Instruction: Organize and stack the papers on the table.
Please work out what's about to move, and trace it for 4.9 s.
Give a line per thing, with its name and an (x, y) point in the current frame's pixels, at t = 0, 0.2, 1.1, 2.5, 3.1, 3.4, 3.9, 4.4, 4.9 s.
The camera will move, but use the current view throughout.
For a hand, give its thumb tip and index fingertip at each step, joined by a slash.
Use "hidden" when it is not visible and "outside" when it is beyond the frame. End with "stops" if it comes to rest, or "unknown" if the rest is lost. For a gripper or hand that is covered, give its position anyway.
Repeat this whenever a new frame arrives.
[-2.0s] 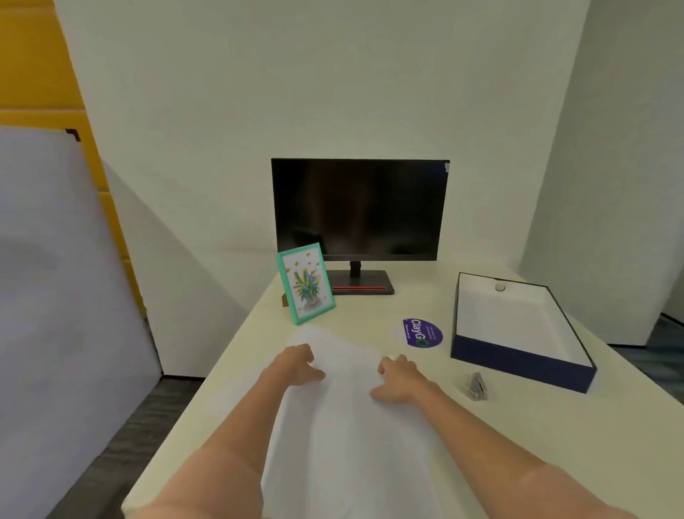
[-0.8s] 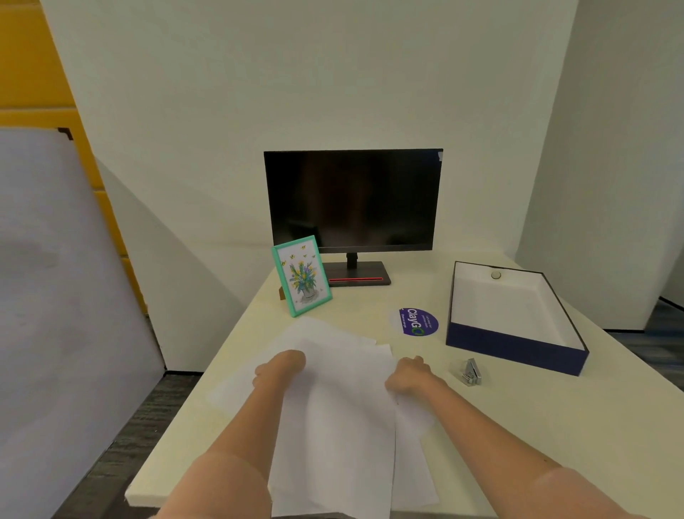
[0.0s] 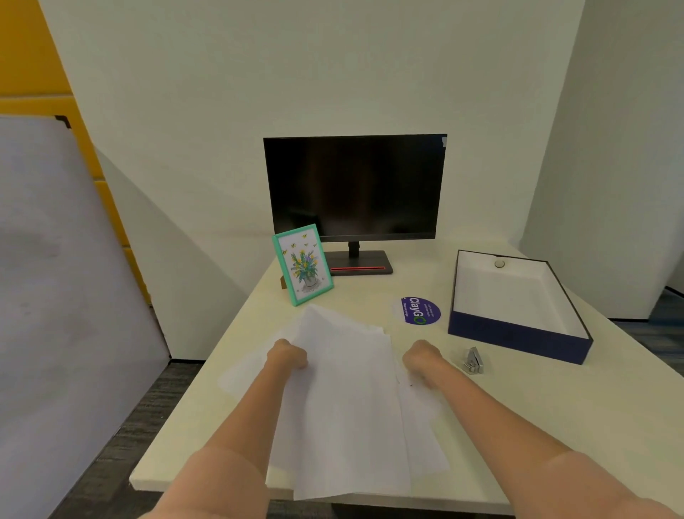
stack of white papers: (347, 394) (343, 394) (354, 381) (340, 367) (354, 313) (358, 328) (354, 334) (356, 330) (367, 338)
left hand: (301, 362)/(287, 353) (299, 364)/(286, 355) (274, 354)/(272, 348) (307, 348)/(301, 340) (303, 332)/(297, 329) (309, 310)/(297, 304) (308, 274)/(270, 220) (310, 319)/(299, 291) (348, 282)/(351, 275)
right hand: (413, 360)/(411, 366) (421, 368)/(417, 369) (403, 359)/(402, 355) (387, 365)/(386, 365) (403, 341)/(399, 316) (402, 304)/(409, 286) (415, 262)/(428, 209) (431, 268)/(415, 234) (437, 293)/(429, 279)

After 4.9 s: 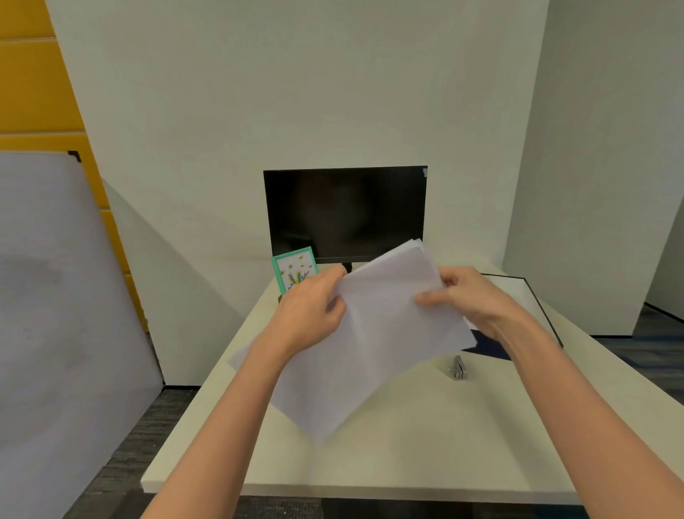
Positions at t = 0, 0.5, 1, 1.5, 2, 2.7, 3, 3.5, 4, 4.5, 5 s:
stack of white papers: (358, 337) (361, 366) (362, 362) (361, 363) (357, 318) (360, 341) (359, 341) (358, 339) (367, 372) (365, 404) (368, 411)
left hand: (341, 290)/(344, 285) (295, 339)/(273, 300) (285, 328)/(292, 301) (300, 350)/(294, 334) (351, 250)/(345, 241) (315, 280)/(299, 235) (307, 278)/(307, 249) (304, 276)/(310, 249) (311, 310)/(321, 292) (321, 355)/(330, 336) (318, 349)/(307, 335)
right hand: (417, 299)/(410, 287) (423, 349)/(438, 324) (439, 320)/(423, 298) (440, 318)/(427, 310) (388, 281)/(383, 269) (415, 277)/(423, 235) (417, 272)/(407, 247) (419, 271)/(403, 248) (401, 298)/(385, 281) (394, 347)/(385, 329) (397, 350)/(385, 332)

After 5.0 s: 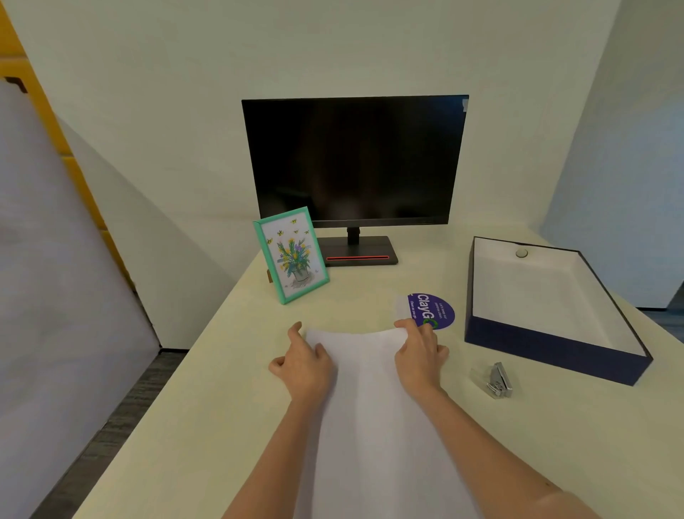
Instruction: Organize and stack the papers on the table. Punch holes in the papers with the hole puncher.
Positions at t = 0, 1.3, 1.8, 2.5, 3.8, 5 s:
stack of white papers: (374, 428) (375, 425) (368, 421) (381, 413) stops
small metal hole puncher: (497, 381) (388, 328) (379, 340) (334, 318) (324, 326) (325, 332)
left hand: (312, 346)/(298, 325) (314, 346)/(308, 334) (310, 342)/(313, 355) stops
right hand: (414, 348)/(400, 323) (378, 313)/(387, 325) (369, 331)/(380, 340) (330, 323)/(327, 310) (318, 325)/(317, 320) (318, 320)/(325, 318)

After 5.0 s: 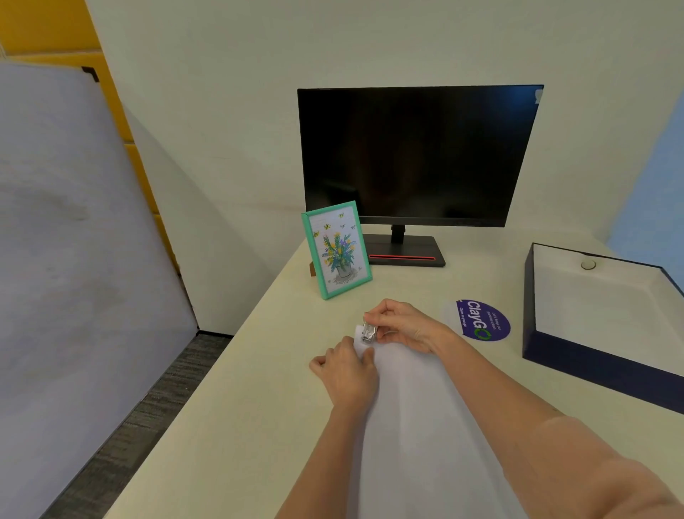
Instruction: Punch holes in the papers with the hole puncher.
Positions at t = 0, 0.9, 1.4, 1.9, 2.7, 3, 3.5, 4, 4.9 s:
small metal hole puncher: (370, 332) (373, 330) (368, 326) (383, 328) (409, 334) (405, 335) (412, 336) stops
right hand: (364, 319)/(371, 318) (367, 325)/(366, 319) (367, 332)/(361, 315) (382, 337)/(375, 319) (399, 323)/(400, 324) (396, 320)/(400, 325) (402, 327)/(407, 328) stops

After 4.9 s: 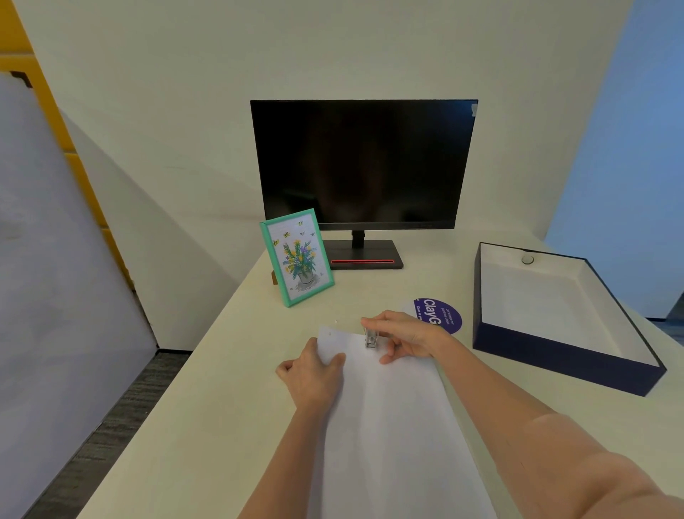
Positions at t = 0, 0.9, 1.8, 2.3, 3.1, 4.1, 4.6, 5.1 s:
stack of white papers: (388, 427) (390, 427) (390, 432) (388, 432) (388, 431) (386, 431) (386, 431) (386, 405)
small metal hole puncher: (372, 336) (384, 340) (415, 339) (416, 341) (413, 336) (414, 334) hidden hidden
left hand: (335, 347)/(323, 354) (334, 348)/(325, 351) (333, 348)/(323, 354) (334, 348)/(324, 353) (334, 347)/(327, 349) (333, 348)/(328, 348) (339, 348)/(331, 351) (350, 318)/(343, 311)
right hand: (360, 323)/(369, 329) (369, 324)/(373, 324) (400, 324)/(404, 327) (404, 325)/(407, 329) (401, 334)/(407, 324) (406, 331)/(413, 323) (447, 353)/(471, 363) (437, 351)/(442, 335)

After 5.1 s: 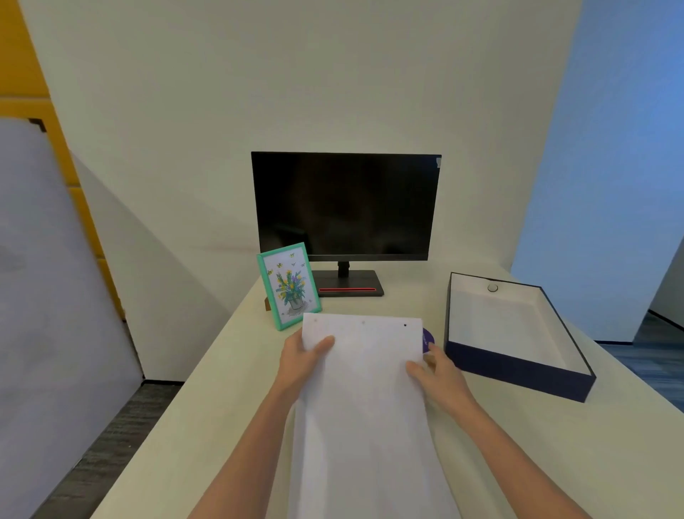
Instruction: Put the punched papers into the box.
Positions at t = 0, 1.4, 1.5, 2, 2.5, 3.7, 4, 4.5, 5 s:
stack of white papers: (366, 412) (380, 337) (386, 334) (380, 400) (379, 420) (464, 366) (491, 387) (516, 311) (511, 330)
left hand: (335, 337)/(329, 332) (349, 300)/(345, 281) (365, 291)/(363, 276) (293, 355)/(263, 330) (285, 376)/(283, 329) (419, 318)/(414, 315) (436, 356)/(438, 359) (461, 324)/(479, 321) (465, 324)/(475, 310)
right hand: (408, 364)/(413, 351) (451, 285)/(448, 224) (453, 283)/(440, 262) (472, 397)/(469, 368) (483, 378)/(470, 338) (519, 401)/(526, 384) (549, 454)/(544, 420) (569, 332)/(570, 306) (555, 342)/(547, 337)

